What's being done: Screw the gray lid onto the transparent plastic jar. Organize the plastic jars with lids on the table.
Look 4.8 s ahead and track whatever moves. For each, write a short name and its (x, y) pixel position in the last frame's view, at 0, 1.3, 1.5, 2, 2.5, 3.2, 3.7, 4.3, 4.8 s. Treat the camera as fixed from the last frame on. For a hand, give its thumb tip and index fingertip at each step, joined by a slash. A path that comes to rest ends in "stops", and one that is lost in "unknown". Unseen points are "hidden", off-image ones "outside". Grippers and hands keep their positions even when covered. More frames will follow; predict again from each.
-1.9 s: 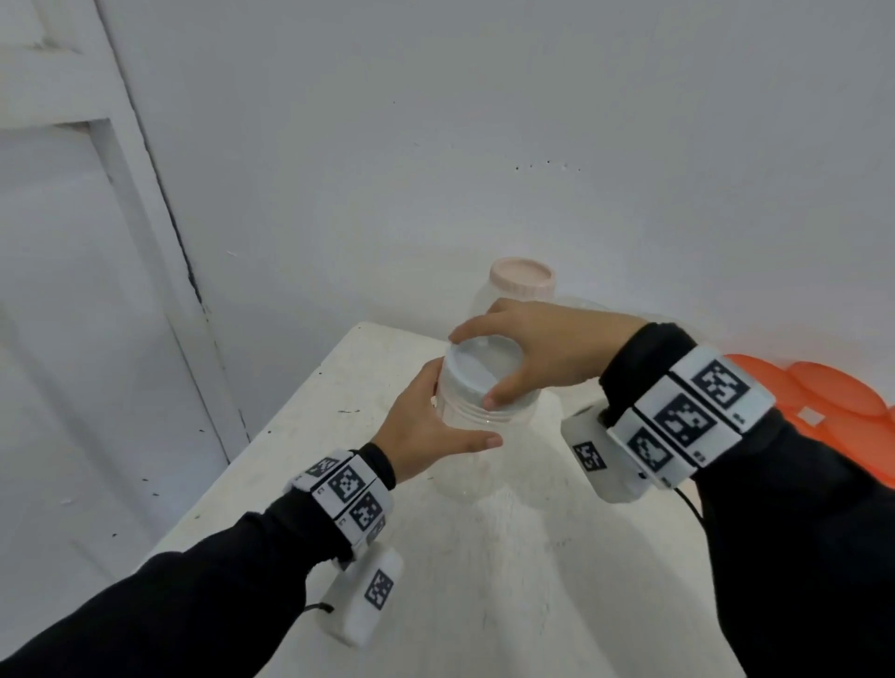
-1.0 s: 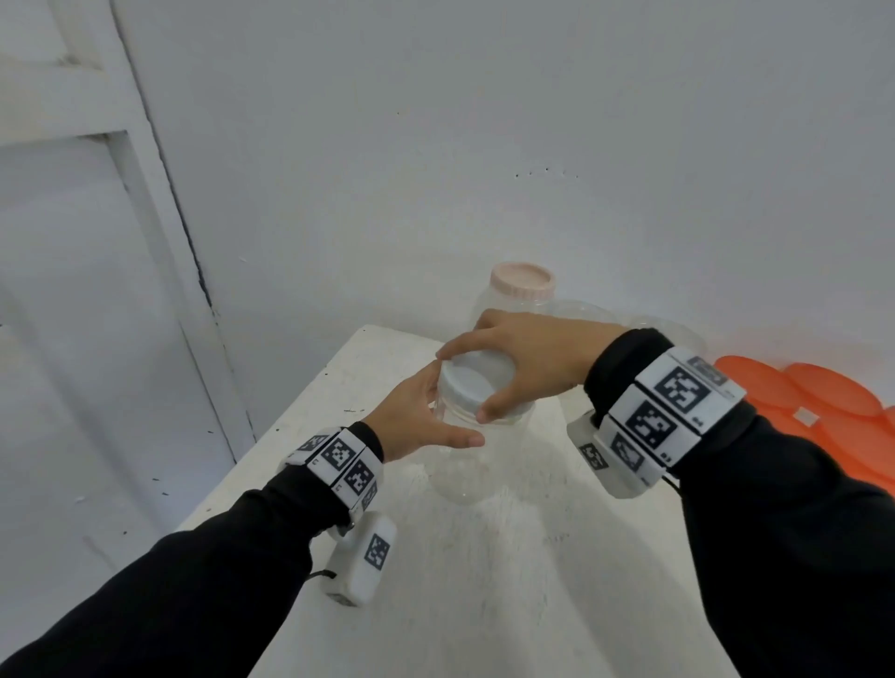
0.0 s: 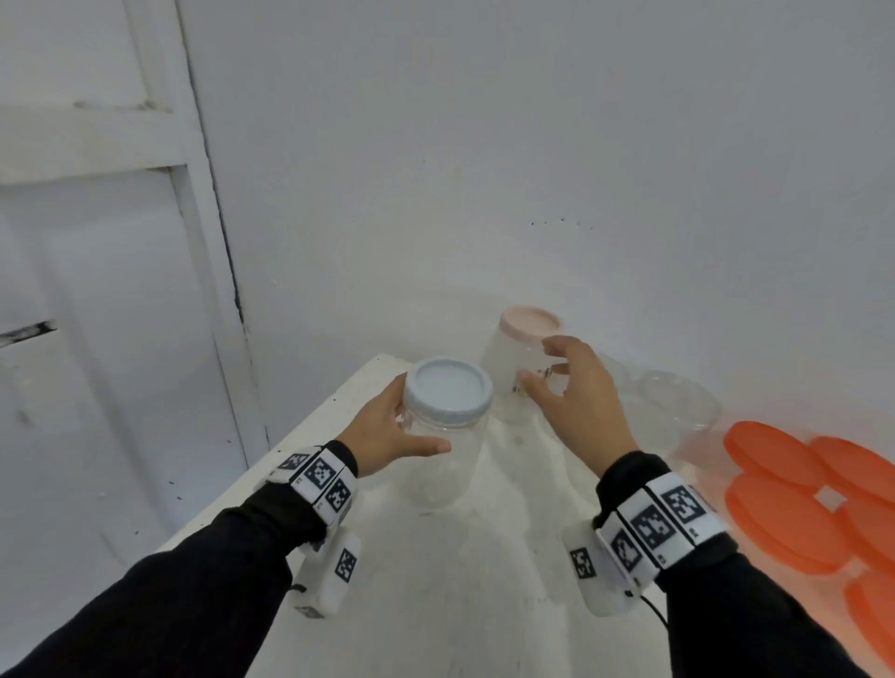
gray lid: (447, 387) (404, 301) (412, 305) (404, 296) stops
transparent plastic jar for the gray lid: (443, 447) (393, 341) (399, 346) stops
clear jar with pink lid: (520, 363) (453, 342) (451, 342) (462, 341) stops
small clear jar with clear lid: (580, 379) (580, 379) (580, 379) (580, 379) (558, 392) (519, 388) stops
large clear jar with clear lid: hidden (603, 428) (603, 428) (603, 428) (603, 428) (603, 428) (603, 428) (605, 475) (603, 494)
left hand: (458, 445)/(434, 373) (392, 329)/(395, 295) (400, 334)/(403, 299) (410, 322)/(406, 255) (445, 335)/(451, 325) (444, 333)/(452, 324) (445, 332)/(455, 319) (449, 333)/(456, 309) (452, 326)/(456, 314)
right hand: (518, 368)/(542, 335) (452, 340)/(497, 309) (450, 342)/(491, 308) (509, 361)/(542, 321) (551, 380)/(564, 354) (503, 383)/(511, 348) (588, 433)/(601, 401) (595, 419)/(591, 403) (648, 397)/(662, 382)

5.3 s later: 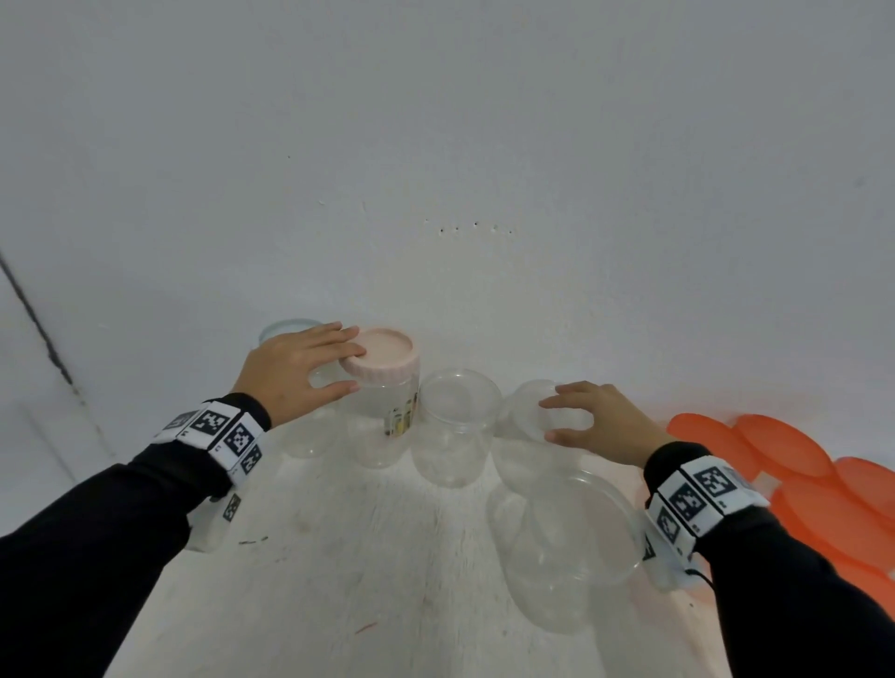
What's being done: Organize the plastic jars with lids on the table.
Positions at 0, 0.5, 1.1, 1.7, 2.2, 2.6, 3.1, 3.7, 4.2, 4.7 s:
large clear jar with clear lid: (571, 548) (571, 548) (561, 549) (565, 549) (545, 374) (519, 368) (512, 363) (511, 361) (508, 360) (523, 366)
clear jar with orange lid: hidden hidden (723, 540) (665, 531) (637, 505) (626, 474) (618, 459) stops
clear jar with orange lid: (706, 442) (706, 442) (706, 442) (706, 442) (706, 442) (706, 442) (706, 442) (707, 463) (702, 470) (705, 475)
clear jar with orange lid: (834, 524) (834, 524) (834, 524) (834, 524) (834, 524) (834, 524) (834, 524) (834, 524) (834, 524) (836, 544)
left hand: (360, 379)/(364, 352) (360, 391)/(362, 339) (586, 543)/(582, 456) (631, 617)/(620, 509) (594, 388)/(572, 314) (565, 373)/(544, 323) (554, 368)/(539, 317) (552, 368)/(537, 316) (557, 365)/(536, 315) (582, 380)/(549, 314)
right hand: (544, 435)/(535, 400) (543, 428)/(537, 398) (695, 530)/(713, 481) (682, 548)/(657, 493) (644, 515)/(622, 468) (632, 486)/(612, 440) (621, 470)/(611, 427) (679, 475)/(691, 434) (693, 477)/(682, 447) (774, 529)/(786, 485)

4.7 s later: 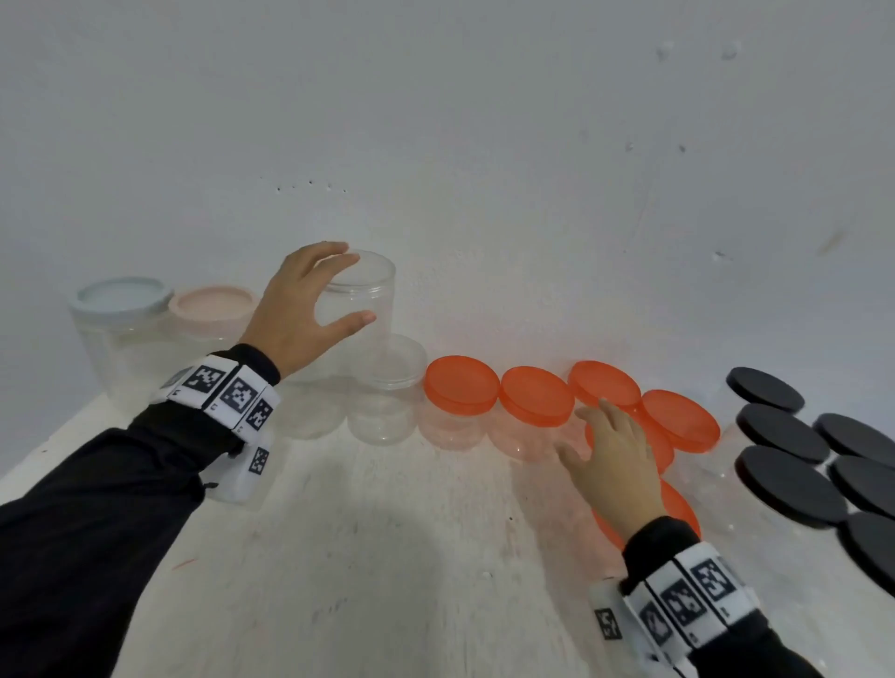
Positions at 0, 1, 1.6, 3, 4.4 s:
clear jar with orange lid: (629, 456) (488, 497) (443, 492) (473, 346) (473, 346)
clear jar with orange lid: (646, 526) (574, 595) (564, 533) (551, 498) (520, 535)
left hand: (371, 310)/(357, 258) (499, 483)/(502, 446) (447, 533)/(458, 442) (497, 357)/(488, 311) (504, 355)/(489, 316)
right hand: (559, 439)/(577, 404) (512, 562)/(507, 472) (526, 551)/(560, 459) (522, 519)/(552, 443) (592, 408)/(584, 388)

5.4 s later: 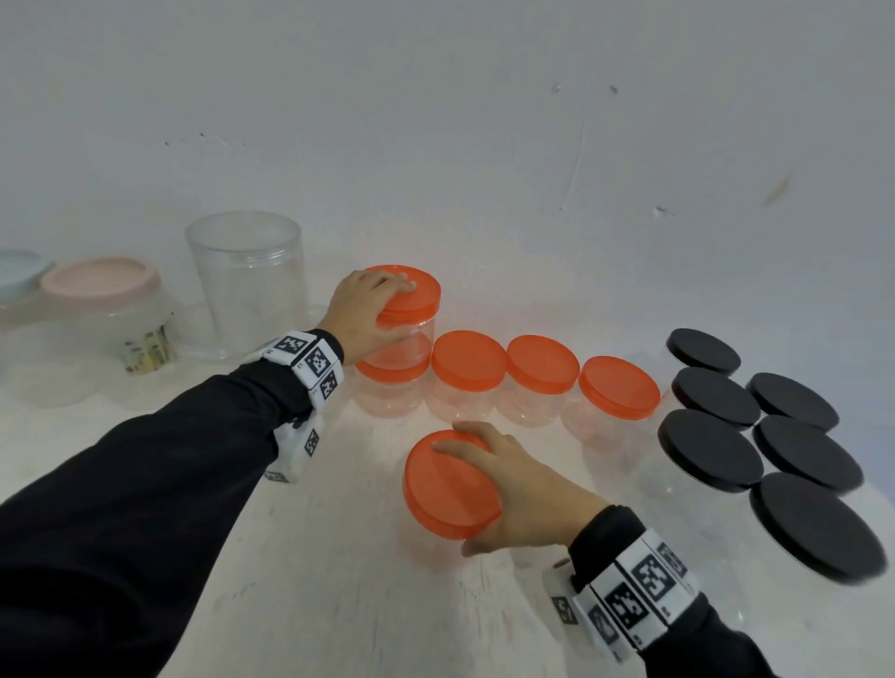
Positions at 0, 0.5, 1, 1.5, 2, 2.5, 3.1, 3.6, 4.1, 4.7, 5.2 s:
clear jar with orange lid: (611, 403) (611, 403) (611, 403) (611, 403) (610, 407) (532, 444) (500, 451) (586, 313) (555, 327) stops
clear jar with orange lid: (452, 500) (493, 330) (474, 322) stops
right hand: (459, 555)/(432, 441) (481, 352)/(510, 283) (460, 334)/(485, 286) (528, 400)/(582, 352) (588, 396)/(594, 381) (519, 452)/(517, 420) (476, 467)/(496, 406) (557, 305)/(603, 281) (525, 338)/(580, 287) (526, 364)/(583, 338) (526, 383)/(584, 351)

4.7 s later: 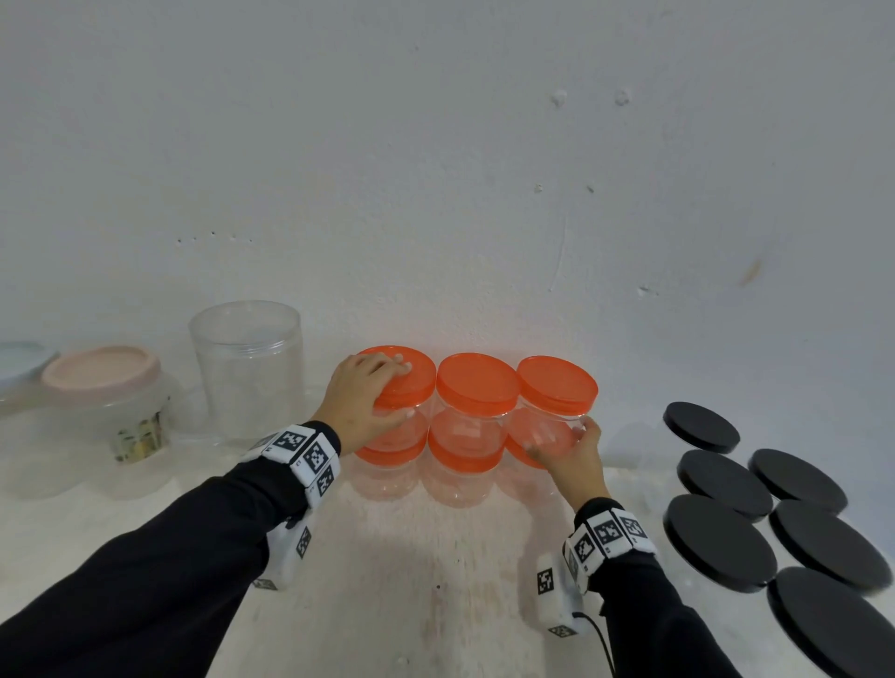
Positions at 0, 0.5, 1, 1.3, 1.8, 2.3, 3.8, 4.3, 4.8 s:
tall clear jar with black lid: (692, 438) (692, 438) (692, 438) (692, 438) (692, 438) (692, 438) (692, 438) (692, 438) (698, 455)
tall clear jar with black lid: (716, 492) (716, 492) (716, 492) (716, 492) (716, 492) (716, 492) (708, 525) (707, 574) (598, 632)
tall clear jar with black lid: (696, 575) (696, 575) (696, 575) (696, 575) (696, 575) (694, 584) (568, 512) stops
tall clear jar with black lid: (824, 552) (824, 552) (824, 552) (824, 552) (824, 552) (824, 552) (817, 597) outside outside
tall clear jar with black lid: (814, 650) (814, 650) (814, 650) (814, 650) (814, 650) outside outside stops
left hand: (416, 409)/(412, 365) (417, 409)/(413, 365) (417, 416)/(414, 361) (435, 396)/(431, 349) (704, 593)/(643, 481) (727, 576)/(689, 511) (742, 529)/(715, 459) (760, 584)/(722, 511) (646, 653)/(604, 555)
right hand: (523, 442)/(579, 413) (524, 461)/(581, 426) (516, 462)/(582, 439) (539, 537)/(567, 489) (769, 659)/(814, 605) outside/(867, 675) (817, 591)/(809, 537) outside (706, 504)/(712, 460)

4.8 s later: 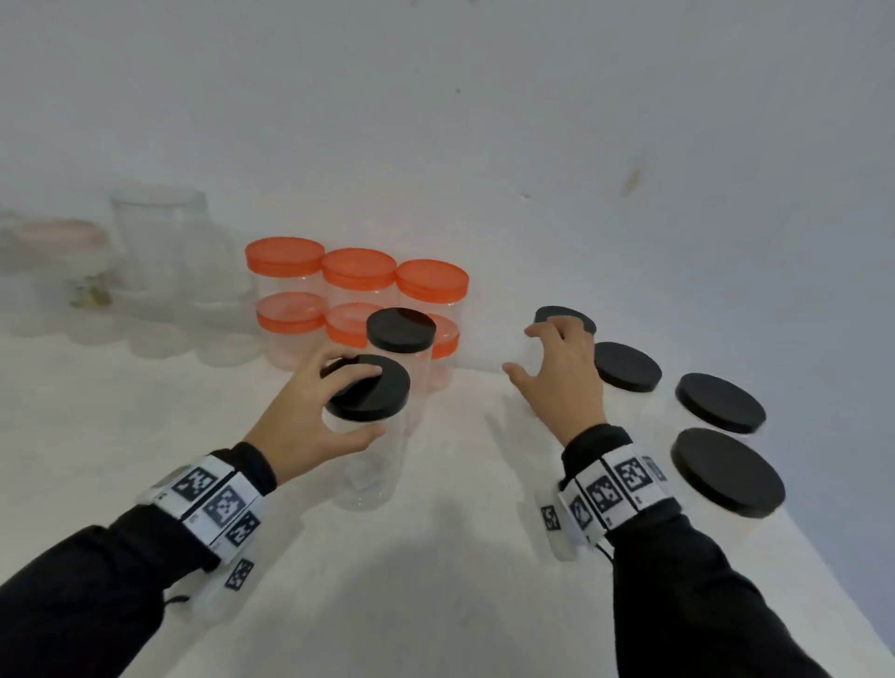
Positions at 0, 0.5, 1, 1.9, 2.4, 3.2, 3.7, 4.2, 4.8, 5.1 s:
tall clear jar with black lid: (557, 350) (549, 358) (500, 344) (488, 339) stops
tall clear jar with black lid: (366, 428) (308, 378) (310, 371) stops
tall clear jar with black lid: (400, 355) (400, 355) (400, 355) (400, 355) (400, 355) (400, 355) (400, 355) (394, 368) (528, 392) (585, 390)
tall clear jar with black lid: (617, 397) (617, 397) (617, 397) (617, 397) (582, 386) (540, 348) (536, 347) (529, 335) stops
left hand: (380, 431)/(383, 374) (323, 370)/(319, 322) stops
right hand: (508, 362)/(528, 331) (541, 335)/(551, 321) (496, 318)/(502, 306) (550, 336)/(577, 315) (573, 360)/(607, 346) (538, 330)/(561, 312) (519, 327)/(551, 306) (377, 362)/(399, 309) (512, 381)/(538, 345) (565, 374)/(633, 357)

